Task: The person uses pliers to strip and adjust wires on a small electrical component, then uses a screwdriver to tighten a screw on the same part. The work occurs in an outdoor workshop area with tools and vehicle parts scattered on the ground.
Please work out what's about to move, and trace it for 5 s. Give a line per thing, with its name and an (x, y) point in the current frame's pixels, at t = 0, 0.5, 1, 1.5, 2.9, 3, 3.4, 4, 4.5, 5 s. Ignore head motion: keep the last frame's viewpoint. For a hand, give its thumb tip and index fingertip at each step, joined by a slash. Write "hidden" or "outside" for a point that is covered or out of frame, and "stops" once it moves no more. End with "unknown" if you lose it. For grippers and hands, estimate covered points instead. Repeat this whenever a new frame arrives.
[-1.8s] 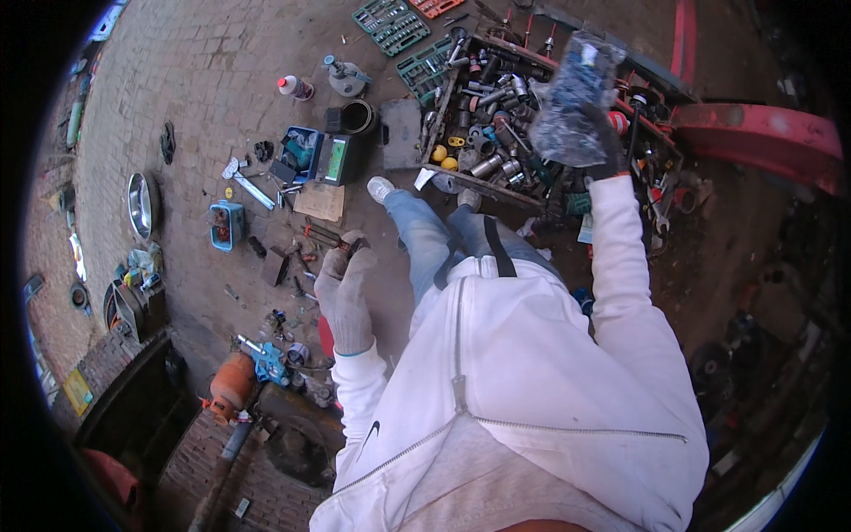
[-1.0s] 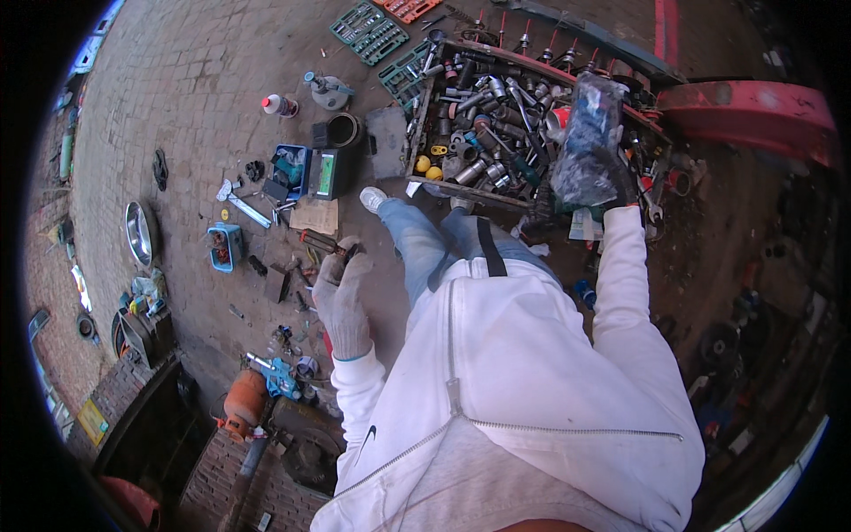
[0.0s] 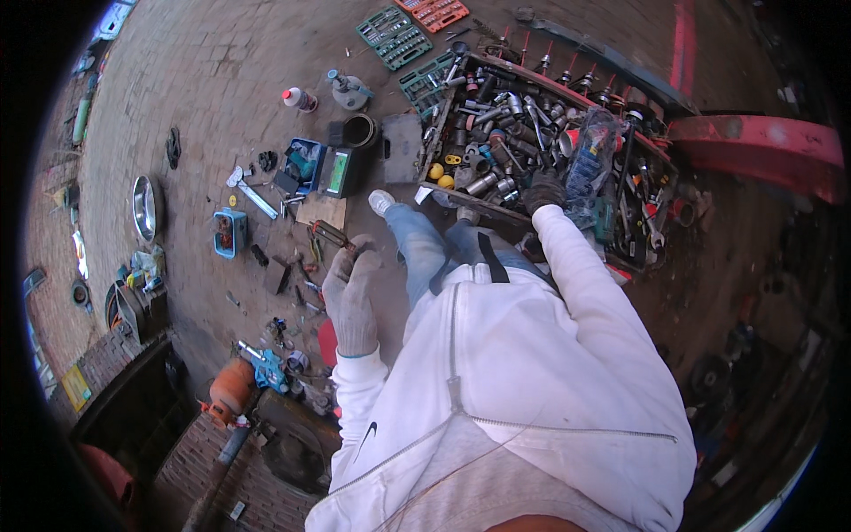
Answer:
green-handled screwdriver: (540, 164) (556, 156) (582, 194) (480, 240) (430, 245) (452, 219) (481, 196) (500, 243) (517, 174) (545, 125)
small electrical component with orange ends: (335, 237) (349, 226) (416, 237) (454, 226) (479, 224) (484, 219) (484, 207) (481, 193) (499, 208) (517, 239)
left hand: (368, 257)/(370, 242) (384, 252)/(386, 235) (446, 266)/(428, 235) (468, 266)/(447, 232) (486, 269)/(461, 242) (489, 272)/(470, 244) (478, 260)/(463, 222) (485, 248)/(474, 209) (497, 258)/(483, 211) (504, 283)/(495, 242)
right hand: (521, 187)/(536, 173) (562, 162)/(572, 154) (644, 162)/(670, 130) (619, 191)/(633, 99) (619, 114)/(545, 58) (613, 119)/(537, 67) (675, 114)/(582, 63) (728, 245)/(687, 161) (745, 125)/(658, 64) (653, 46)/(584, 26)

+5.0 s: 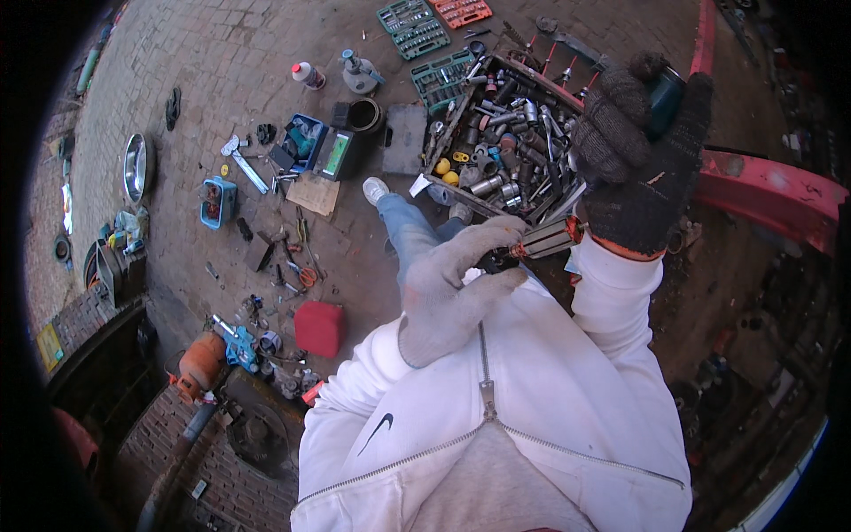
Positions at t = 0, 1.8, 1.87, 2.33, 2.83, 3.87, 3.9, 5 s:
green-handled screwdriver: (625, 141) (627, 182) (627, 183) (621, 181) (634, 202) (640, 266) (640, 267) (620, 284)
small electrical component with orange ends: (535, 243) (546, 245) (546, 246) (546, 251) (544, 256) (526, 283) (526, 283) (512, 285)
left hand: (516, 285)/(512, 243) (525, 293)/(516, 245) (525, 296)/(517, 246) (524, 299)/(519, 250) (517, 309)/(514, 257) (501, 335)/(504, 278) (501, 336)/(505, 276) (487, 340)/(495, 276)
right hand: (697, 86)/(644, 55) (747, 129)/(700, 84) (747, 129)/(701, 84) (738, 130)/(702, 91) (762, 160)/(725, 135) (814, 211)/(773, 237) (814, 212)/(774, 238) (819, 221)/(799, 246)

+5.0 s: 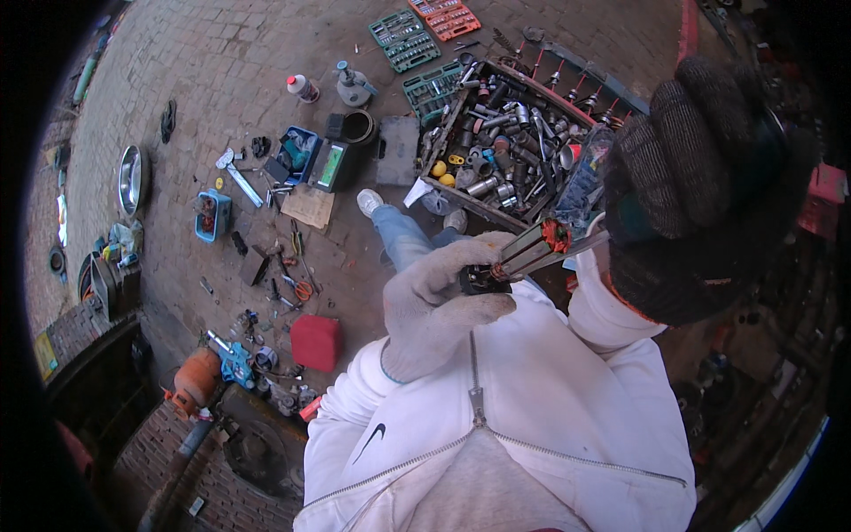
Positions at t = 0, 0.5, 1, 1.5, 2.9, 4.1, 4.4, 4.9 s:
green-handled screwdriver: (628, 226) (625, 228) (639, 208) (637, 195) (665, 176) (548, 197) (555, 207) (602, 187)
small electrical component with orange ends: (520, 257) (520, 261) (514, 255) (526, 246) (461, 168) (421, 163) (419, 178) (499, 201)
left hand: (498, 314)/(502, 251) (503, 319)/(512, 264) (499, 309)/(506, 239) (509, 299)/(516, 231) (475, 223)/(494, 213) (451, 218)/(475, 190) (477, 241)/(489, 201) (509, 262)/(495, 209)
right hand: (792, 140)/(778, 155) (778, 113)/(771, 122) (780, 100)/(780, 108) (775, 107)/(776, 104) (750, 150)/(731, 108) (489, 224)/(505, 174) (499, 242)/(511, 198) (532, 233)/(547, 153)

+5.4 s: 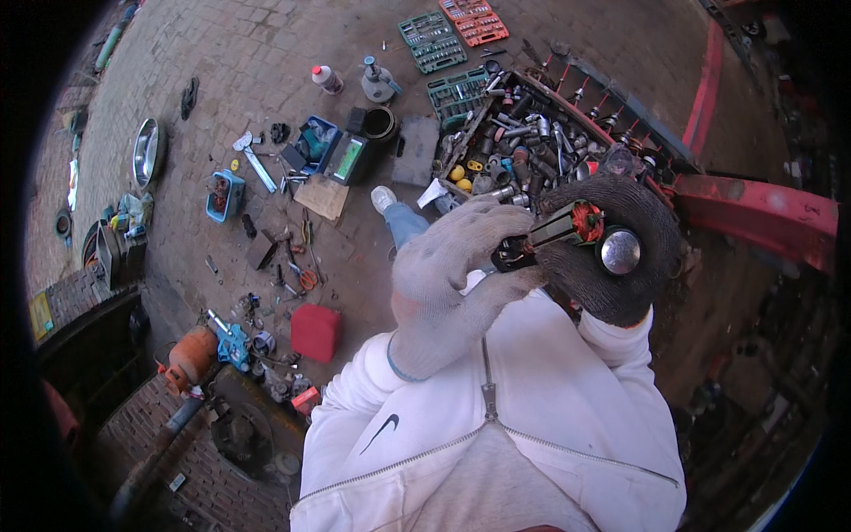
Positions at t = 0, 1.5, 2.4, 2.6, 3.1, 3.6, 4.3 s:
green-handled screwdriver: (618, 251) (549, 148) (252, 96) (238, 105) (258, 153) (231, 205) hidden
small electrical component with orange ends: (548, 233) (481, 154) (239, 130) (225, 156) (254, 199) (220, 226) (216, 349)
left hand: (531, 280)/(520, 226) (462, 208)/(449, 159) (244, 171)/(238, 161) (227, 183)/(214, 178) (238, 246)/(220, 228) (219, 287)/(235, 268) (208, 354)/(208, 349)
right hand: (525, 263)/(557, 202) (484, 157)/(486, 133) (237, 132)/(241, 114) (226, 145)/(234, 130) (246, 186)/(250, 173) (224, 229)/(220, 216) (220, 348)/(211, 341)

